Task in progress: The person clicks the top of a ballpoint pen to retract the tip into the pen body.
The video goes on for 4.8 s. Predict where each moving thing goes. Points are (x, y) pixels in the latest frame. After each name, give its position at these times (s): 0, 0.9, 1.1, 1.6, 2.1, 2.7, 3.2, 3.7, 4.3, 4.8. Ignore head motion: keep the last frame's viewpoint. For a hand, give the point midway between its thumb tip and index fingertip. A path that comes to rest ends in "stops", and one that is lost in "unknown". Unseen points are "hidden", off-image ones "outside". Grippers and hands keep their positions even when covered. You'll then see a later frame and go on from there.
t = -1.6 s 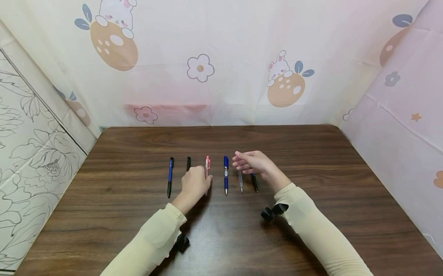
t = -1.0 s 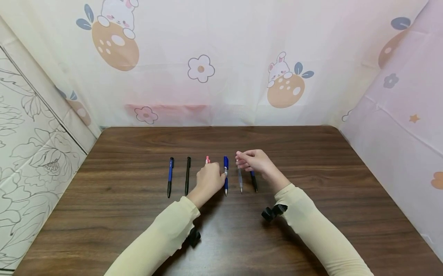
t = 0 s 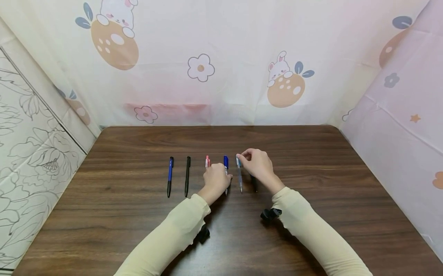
left hand: (235, 177) (232, 178) (230, 180) (232, 180) (232, 182) (234, 181) (235, 183) stops
right hand: (246, 157) (245, 157) (245, 157) (242, 156) (238, 157) (236, 157) (235, 156) stops

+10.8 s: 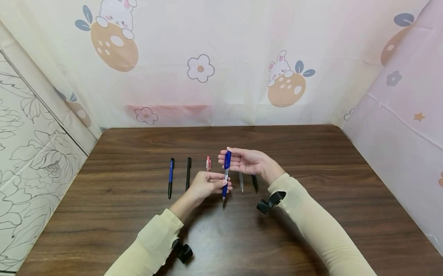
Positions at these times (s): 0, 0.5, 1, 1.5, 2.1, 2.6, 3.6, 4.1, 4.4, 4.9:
left hand: (235, 180) (236, 181) (235, 181) (236, 182) (234, 182) (232, 184) (233, 181) (234, 181) (238, 175) (249, 172)
right hand: (231, 150) (232, 149) (230, 148) (231, 148) (242, 147) (245, 149) (248, 151) (254, 154) (257, 155) (261, 157)

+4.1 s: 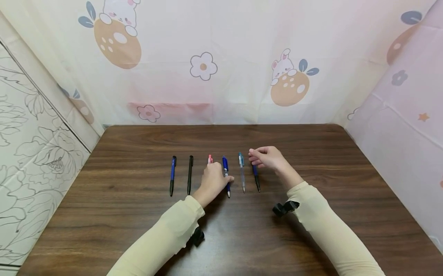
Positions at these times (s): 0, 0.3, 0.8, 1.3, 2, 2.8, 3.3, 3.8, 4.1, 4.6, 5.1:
left hand: (236, 179) (240, 174) (251, 171) (254, 171) (251, 172) (244, 177) stops
right hand: (256, 153) (259, 154) (263, 156) (265, 157) (265, 157) (257, 151) (251, 150) (248, 149) (246, 147) stops

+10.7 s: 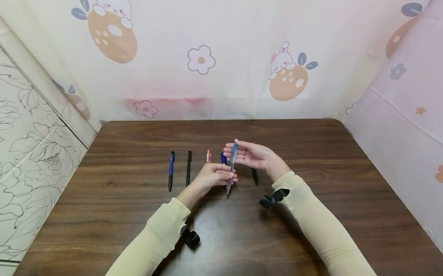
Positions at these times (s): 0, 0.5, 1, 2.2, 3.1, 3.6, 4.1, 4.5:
clear pen with light blue top: (231, 171) (230, 171) (231, 170) (237, 170) (241, 170) (240, 170) stops
left hand: (241, 173) (240, 171) (239, 169) (245, 169) (250, 172) (250, 173) stops
right hand: (238, 143) (238, 143) (238, 143) (251, 143) (260, 147) (262, 154) (261, 161) (261, 165)

